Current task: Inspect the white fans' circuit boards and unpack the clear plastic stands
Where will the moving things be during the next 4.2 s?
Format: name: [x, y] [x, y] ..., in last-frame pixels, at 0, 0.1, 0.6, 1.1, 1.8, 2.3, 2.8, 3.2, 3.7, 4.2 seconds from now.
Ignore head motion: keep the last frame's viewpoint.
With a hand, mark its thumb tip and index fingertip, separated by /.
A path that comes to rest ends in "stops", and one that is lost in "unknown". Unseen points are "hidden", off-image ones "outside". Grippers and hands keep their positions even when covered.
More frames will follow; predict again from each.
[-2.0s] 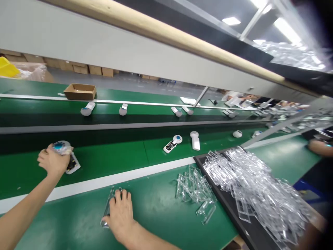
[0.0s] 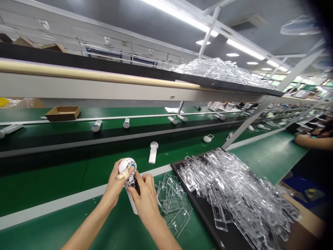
white handheld fan with blue hub: [131, 181] [126, 179] [130, 170] [131, 166] [136, 173] [137, 187] [136, 188] [136, 159] [87, 161] [87, 161]
white handheld fan with blue hub: [153, 152] [153, 152] [153, 152] [153, 152] [153, 152] [153, 152] [153, 152] [153, 152] [108, 157] [95, 157]
clear plastic stand: [134, 187] [132, 185] [134, 181] [136, 178] [144, 180] [148, 188] [151, 190] [142, 167] [87, 165] [87, 165]
clear plastic stand: hidden hidden hidden hidden hidden hidden hidden [157, 194] [151, 196] [145, 196]
left hand: [133, 166]/[128, 160] [131, 165]/[126, 160] [134, 168]/[137, 168] [138, 171]/[136, 166] [137, 184]/[131, 172] [144, 202]/[139, 176] unknown
right hand: [132, 186]/[134, 170] [131, 188]/[133, 170] [136, 192]/[136, 169] [136, 190]/[135, 169] [149, 182]/[150, 172] [163, 173]/[153, 181] [167, 173]/[154, 183] [162, 175]/[159, 183] [156, 203]/[155, 203] [145, 192]/[138, 184]

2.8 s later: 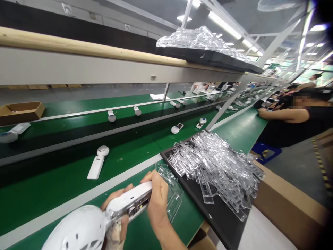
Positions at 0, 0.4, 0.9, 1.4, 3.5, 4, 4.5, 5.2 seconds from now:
white handheld fan with blue hub: [107, 217] [117, 160] [55, 171] stops
white handheld fan with blue hub: [98, 162] [98, 162] [81, 164] [60, 169] [100, 149] stops
white handheld fan with blue hub: [177, 128] [177, 128] [177, 128] [177, 128] [177, 128] [149, 133] [154, 133] [137, 165]
clear plastic stand: [133, 206] [126, 166] [55, 177] stops
clear plastic stand: hidden [147, 189] [142, 191] [133, 198] hidden hidden hidden hidden
clear plastic stand: hidden hidden hidden hidden hidden hidden [170, 167] [135, 175]
right hand: [155, 170]/[141, 184] [151, 169]/[149, 176] [148, 196]/[146, 196] [132, 193]/[126, 184] unknown

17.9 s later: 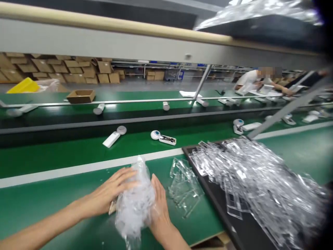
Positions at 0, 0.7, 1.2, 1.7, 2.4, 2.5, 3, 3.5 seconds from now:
plastic bag of clear stands: [134, 203] [110, 208] [107, 211] [96, 220] [23, 231] [4, 238] outside outside
left hand: [120, 197]/[139, 185] [88, 213]/[110, 209] [93, 195]/[97, 178] [96, 192]/[101, 192] [3, 211]/[16, 208] outside/[2, 208] outside outside
right hand: [149, 200]/[152, 183] [108, 188]/[115, 169] [119, 178]/[116, 178] [108, 182]/[106, 186] [51, 203]/[38, 208] [32, 206]/[23, 211] outside outside

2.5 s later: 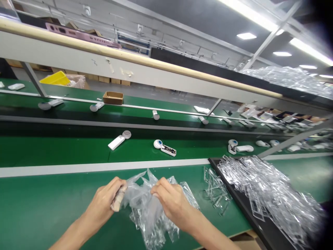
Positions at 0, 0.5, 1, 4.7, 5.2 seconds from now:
white handheld fan with blue hub: [120, 140] [120, 140] [120, 140] [70, 145] [102, 161]
plastic bag of clear stands: [148, 207] [138, 204] [132, 198] hidden hidden
clear plastic stand: hidden hidden hidden [72, 169] [53, 164]
left hand: [118, 188]/[127, 187] [104, 183]/[113, 184] [96, 182]/[102, 184] [53, 127]/[53, 122] [32, 142]/[52, 141]
right hand: [161, 188]/[152, 191] [160, 190]/[148, 196] [155, 192]/[145, 202] [75, 172]/[77, 156] [54, 171]/[59, 148]

